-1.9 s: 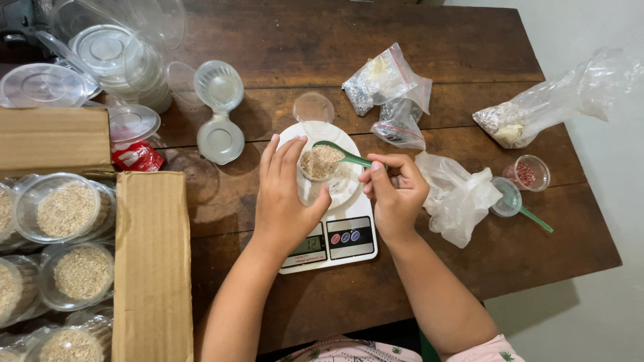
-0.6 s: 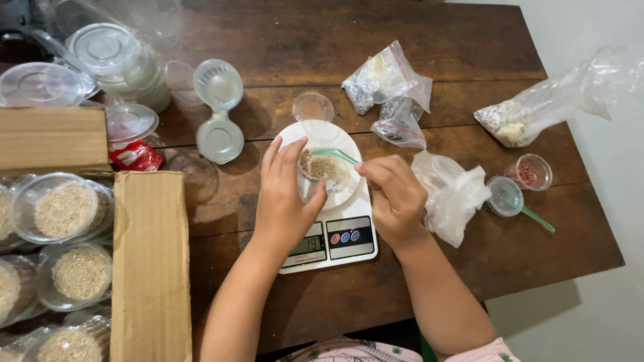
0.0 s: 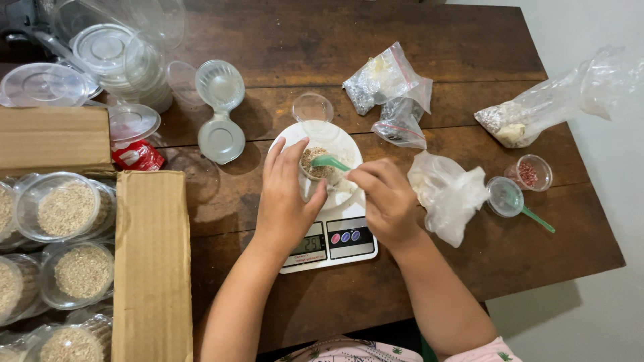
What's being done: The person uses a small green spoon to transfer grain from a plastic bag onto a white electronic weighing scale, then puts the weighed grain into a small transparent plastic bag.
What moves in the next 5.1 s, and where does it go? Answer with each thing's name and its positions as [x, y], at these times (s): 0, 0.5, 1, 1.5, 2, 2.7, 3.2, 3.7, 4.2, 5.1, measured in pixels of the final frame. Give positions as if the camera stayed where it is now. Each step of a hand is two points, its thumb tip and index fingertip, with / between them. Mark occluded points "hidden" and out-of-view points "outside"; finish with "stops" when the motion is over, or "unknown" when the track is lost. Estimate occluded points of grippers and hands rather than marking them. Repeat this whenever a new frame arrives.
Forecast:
small green plastic spoon: [337, 164] [358, 156] [522, 233] [453, 221] hidden hidden hidden hidden [466, 202] [517, 245]
thin whitish plastic bag of grain: [448, 196] [448, 196] [448, 196] [444, 199] [440, 198] [453, 198] [468, 206] [470, 193] [448, 175] [460, 185]
left hand: [321, 183]/[305, 139] [312, 174]/[293, 139] [369, 209]/[384, 187] [429, 190]/[431, 159] [421, 181]/[410, 163] [447, 190]/[434, 172] [454, 199]/[446, 164] [477, 221]/[460, 165] [446, 203]/[443, 193] [452, 206]/[446, 185]
right hand: [368, 173]/[345, 178] [392, 173]/[370, 172] [568, 261]/[565, 256] [457, 236]/[451, 233] [476, 215]/[471, 211] [454, 214]/[456, 212] [446, 212]/[447, 210] [460, 206]/[457, 205] [485, 211]/[482, 204] [564, 270]/[559, 261]

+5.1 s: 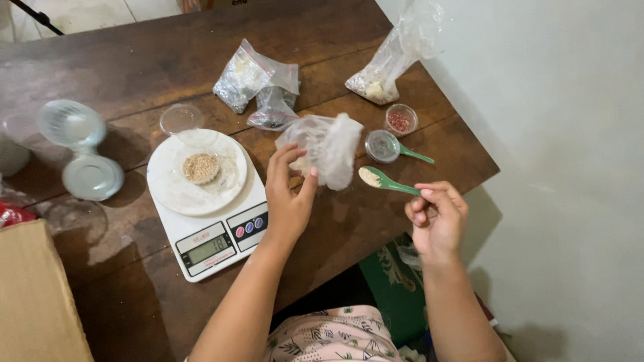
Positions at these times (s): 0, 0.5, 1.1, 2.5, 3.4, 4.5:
small green plastic spoon: [387, 183] [380, 186] [224, 158] [228, 148] [334, 172] hidden
thin whitish plastic bag of grain: [322, 148] [316, 157] [323, 150] [323, 150] [318, 153] [338, 158]
left hand: [314, 168]/[303, 152] [281, 172]/[277, 156] [147, 185]/[137, 167] [140, 183]/[137, 163] [313, 177]/[297, 146] [304, 173]/[295, 155]
right hand: [424, 190]/[419, 184] [421, 192]/[415, 187] [254, 156]/[251, 151] [260, 170]/[262, 164] [350, 186]/[344, 183] [343, 191]/[344, 194]

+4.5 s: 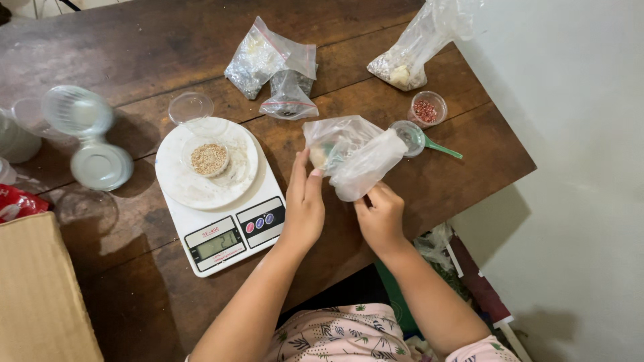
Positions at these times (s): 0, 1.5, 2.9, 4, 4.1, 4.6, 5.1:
small green plastic spoon: hidden hidden [363, 166] [268, 155] [241, 151] [207, 152] [189, 150]
thin whitish plastic bag of grain: [352, 155] [350, 161] [339, 141] [325, 132] [347, 133] [345, 137] [350, 136]
left hand: [314, 171]/[305, 149] [322, 172]/[320, 165] [323, 176]/[334, 154] [335, 187]/[332, 170] [331, 187]/[328, 170] [329, 179]/[323, 162] [331, 179]/[326, 163]
right hand: [356, 188]/[358, 191] [361, 184]/[364, 186] [386, 170]/[383, 165] [303, 148]/[299, 145] [274, 143]/[271, 139] [233, 149]/[222, 144] [221, 147]/[205, 148]

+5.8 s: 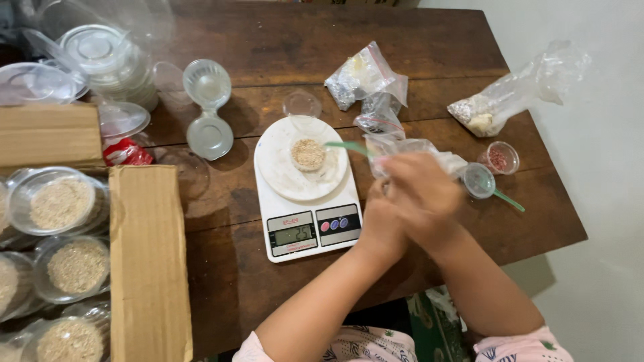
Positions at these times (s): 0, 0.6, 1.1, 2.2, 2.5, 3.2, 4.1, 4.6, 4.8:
small green plastic spoon: [352, 147] [455, 197] hidden hidden hidden hidden hidden [446, 199] [453, 200]
thin whitish plastic bag of grain: [423, 156] [425, 160] [434, 174] [429, 186] [430, 187] [444, 183] [431, 186] [433, 178] [436, 177]
left hand: [401, 201]/[401, 187] [401, 187]/[403, 171] [416, 192]/[413, 185] [398, 170]/[388, 150] [403, 170]/[389, 153] [432, 182]/[427, 156] [400, 160]/[397, 159] [394, 174]/[416, 160] [393, 173]/[411, 164]
right hand: [376, 188]/[378, 166] [477, 219]/[478, 215] [444, 206]/[444, 202] [421, 210]/[423, 206] [409, 207]/[414, 206] [428, 200]/[431, 199] [449, 204]/[450, 205] [468, 209]/[465, 204] [477, 211]/[474, 206]

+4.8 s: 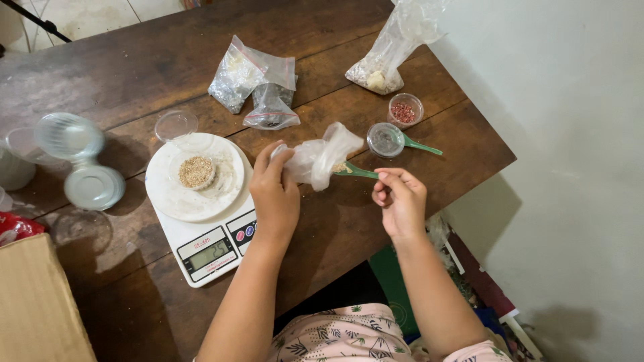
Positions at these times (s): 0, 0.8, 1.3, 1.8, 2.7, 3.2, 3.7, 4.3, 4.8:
small green plastic spoon: [355, 171] [396, 192] [252, 153] [199, 159] [166, 161] [174, 162] [200, 148] [407, 153] [365, 180]
thin whitish plastic bag of grain: [322, 156] [328, 177] [291, 197] [298, 171] [294, 171] [294, 169] [314, 169] [295, 155] [364, 179]
left hand: [280, 166]/[291, 153] [317, 190]/[318, 176] [322, 206]/[328, 196] [318, 203]/[320, 202] [313, 195]/[317, 208] [314, 194]/[318, 204] [322, 208]/[323, 201] [299, 189]/[296, 174] [332, 194]/[327, 175]
right hand: [380, 174]/[377, 169] [437, 188]/[428, 182] [283, 139]/[277, 136] [222, 148]/[211, 145] [200, 160]/[191, 170] [213, 160]/[200, 167] [234, 138]/[225, 136] [448, 161]/[448, 155] [388, 191]/[385, 188]

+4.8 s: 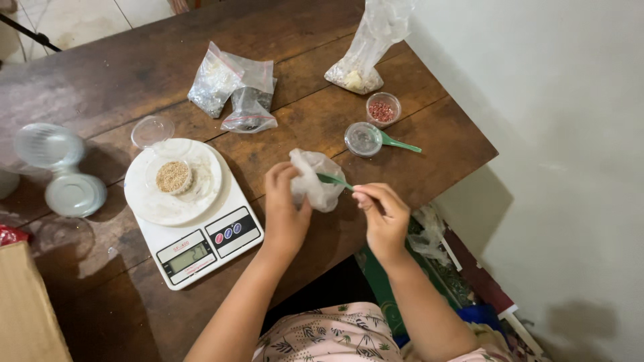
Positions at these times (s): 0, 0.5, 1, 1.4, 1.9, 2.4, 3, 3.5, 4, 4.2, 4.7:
small green plastic spoon: [334, 180] [354, 165] [390, 120] [323, 96] [318, 104] [338, 104] [323, 132] [325, 131] [325, 131] [319, 130] [313, 140]
thin whitish plastic bag of grain: [316, 179] [316, 120] [315, 88] [308, 112] stops
small zip bag of dark seeds: [250, 111] [250, 111] [250, 111] [250, 111] [252, 98] [277, 92] [279, 106] [271, 118] [250, 133] stops
left hand: [306, 194]/[299, 175] [326, 153]/[315, 129] [306, 126]/[309, 103] [300, 119]/[278, 99] [272, 107]/[275, 100] [314, 129]/[299, 97] [278, 111]/[280, 107] [290, 141]/[286, 121] [266, 175]/[268, 156] [226, 208]/[230, 188] [171, 260]/[179, 245]
right hand: [357, 189]/[354, 187] [374, 175]/[369, 172] [416, 136]/[414, 127] [336, 110]/[332, 108] [327, 119]/[323, 118] [346, 112]/[341, 109] [334, 131]/[330, 130] [339, 128]/[335, 125] [342, 133]/[337, 129] [329, 145]/[324, 141] [320, 176]/[311, 163]

